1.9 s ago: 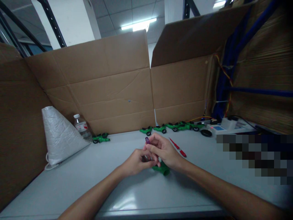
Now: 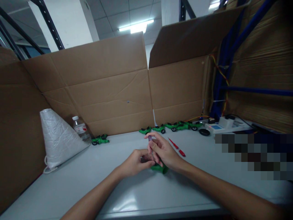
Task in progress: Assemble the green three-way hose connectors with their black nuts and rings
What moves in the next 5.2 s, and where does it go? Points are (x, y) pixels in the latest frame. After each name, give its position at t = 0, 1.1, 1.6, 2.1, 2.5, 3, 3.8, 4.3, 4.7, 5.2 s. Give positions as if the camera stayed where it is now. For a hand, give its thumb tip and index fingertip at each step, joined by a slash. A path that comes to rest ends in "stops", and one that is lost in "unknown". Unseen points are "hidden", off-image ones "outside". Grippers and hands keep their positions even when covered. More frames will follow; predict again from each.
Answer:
green and black plastic assembly: (158, 167) (159, 170) (156, 167) (157, 168) (156, 167) (154, 168) (155, 166) (153, 164) (151, 159) (143, 156)
purple-handled screwdriver: (151, 141) (150, 142) (151, 142) (149, 144) (148, 144) (149, 144) (149, 143) (150, 142) (159, 133) (160, 132)
left hand: (157, 164)/(157, 165) (158, 165)/(156, 168) (156, 165)/(155, 166) (156, 166)/(157, 166) (155, 164)/(155, 168) (155, 166)/(153, 168) (154, 164)/(153, 165) (155, 163)/(150, 162) (146, 158)/(148, 158) (137, 152)/(140, 151)
right hand: (149, 142)/(146, 140) (147, 145)/(149, 149) (147, 146)/(150, 147) (149, 145)/(145, 143) (148, 146)/(146, 146) (147, 147)/(150, 149) (148, 144)/(146, 144) (146, 146)/(147, 145) (157, 134)/(157, 134) (159, 133)/(157, 133)

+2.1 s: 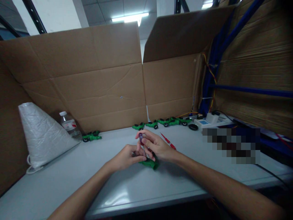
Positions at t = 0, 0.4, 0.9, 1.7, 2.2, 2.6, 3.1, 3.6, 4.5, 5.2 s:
green and black plastic assembly: (149, 162) (148, 161) (146, 162) (147, 161) (145, 158) (143, 154) (135, 151) (134, 148) (134, 149) (139, 156)
purple-handled screwdriver: (141, 139) (140, 140) (142, 140) (142, 138) (143, 137) (152, 129) (152, 128) (149, 138) (147, 138) (145, 141)
left hand: (148, 160)/(149, 160) (147, 158)/(147, 162) (147, 160)/(145, 162) (146, 159)/(145, 159) (147, 157)/(142, 157) (139, 153)/(140, 153) (130, 147)/(133, 147) (138, 149)/(136, 145) (139, 150)/(137, 147) (143, 154)/(141, 154)
right hand: (142, 140)/(137, 139) (141, 141)/(138, 142) (140, 143)/(142, 144) (141, 140)/(138, 139) (139, 141)/(140, 140) (149, 129)/(149, 129) (151, 128)/(150, 129) (150, 140)/(150, 140) (150, 139)/(149, 141) (143, 144)/(145, 146)

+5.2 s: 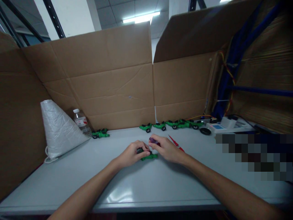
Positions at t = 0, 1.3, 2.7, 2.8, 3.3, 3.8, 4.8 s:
left hand: (150, 154)/(148, 155) (149, 156)/(146, 154) (150, 156)/(147, 155) (150, 156)/(147, 155) (150, 155)/(149, 152) (149, 156)/(149, 152) (149, 161)/(148, 151)
right hand: (150, 144)/(152, 147) (146, 150)/(151, 150) (145, 150)/(152, 150) (145, 150)/(152, 149) (150, 137)/(154, 142) (148, 150)/(150, 152) (149, 149)/(151, 151)

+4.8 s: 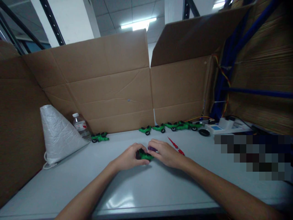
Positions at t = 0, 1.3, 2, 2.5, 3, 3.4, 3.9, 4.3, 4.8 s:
green and black plastic assembly: (143, 155) (145, 155) (144, 155) (145, 156) (145, 156) (146, 156) (145, 157) (144, 156) (146, 161)
purple-handled screwdriver: (152, 149) (152, 147) (152, 149) (153, 150) (153, 151) (153, 150) (152, 150) (152, 151) (151, 156)
left hand: (149, 164)/(147, 153) (149, 163)/(148, 152) (149, 163)/(148, 152) (149, 164)/(149, 153) (150, 165)/(149, 154) (152, 168)/(150, 153) (153, 168)/(149, 153) (149, 165)/(148, 153) (147, 171)/(149, 153)
right hand: (149, 152)/(150, 154) (149, 150)/(150, 152) (149, 153)/(150, 154) (151, 154)/(149, 156) (152, 155)/(149, 156) (151, 156)/(150, 155) (151, 155)/(151, 154) (149, 157)/(150, 156) (149, 161)/(151, 164)

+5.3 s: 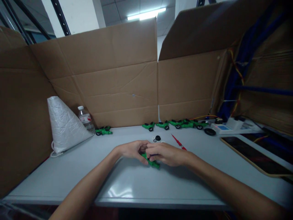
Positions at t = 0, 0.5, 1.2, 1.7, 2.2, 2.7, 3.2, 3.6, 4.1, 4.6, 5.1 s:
green and black plastic assembly: (150, 160) (151, 160) (152, 164) (154, 164) (155, 163) (154, 158) (151, 150) (149, 149) (151, 152) (151, 152) (153, 154)
purple-handled screwdriver: (153, 156) hidden hidden hidden hidden (157, 154) (158, 147) (158, 145) (164, 134) (169, 128) (163, 131)
left hand: (149, 167)/(153, 152) (149, 163)/(151, 148) (151, 160)/(154, 161) (152, 157)/(155, 159) (153, 156)/(154, 160) (154, 163)/(150, 154) (155, 155)/(148, 151) (155, 155)/(154, 145) (153, 154)/(152, 151) (156, 151)/(155, 149) (157, 152)/(154, 153)
right hand: (151, 159)/(153, 163) (153, 157)/(153, 162) (157, 159)/(156, 165) (157, 158)/(155, 164) (154, 159)/(155, 162) (153, 159)/(157, 160) (155, 149)/(158, 152) (153, 150)/(153, 149) (159, 133)/(158, 138) (166, 126)/(163, 129) (159, 132)/(158, 127)

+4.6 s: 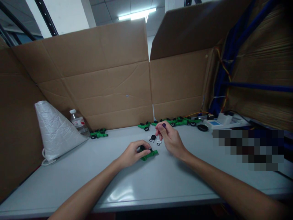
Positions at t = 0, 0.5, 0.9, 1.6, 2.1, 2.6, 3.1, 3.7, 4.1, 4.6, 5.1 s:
green and black plastic assembly: (147, 153) (149, 156) stops
purple-handled screwdriver: (163, 128) (158, 132) (156, 133) (152, 133) (151, 135) (151, 135) (151, 133) (152, 134) (152, 134) (151, 135) (150, 136)
left hand: (152, 152)/(151, 150) (152, 153)/(151, 154) (153, 153)/(152, 154) (154, 154)/(152, 155) stops
right hand: (160, 126)/(157, 129) (154, 133)/(153, 128) (153, 134)/(150, 127) (154, 130)/(148, 131) (154, 130)/(148, 134) (153, 131)/(148, 134) (153, 131)/(150, 134) (150, 136)/(150, 133) (150, 136)/(150, 134) (153, 132)/(149, 133) (150, 135)/(148, 135)

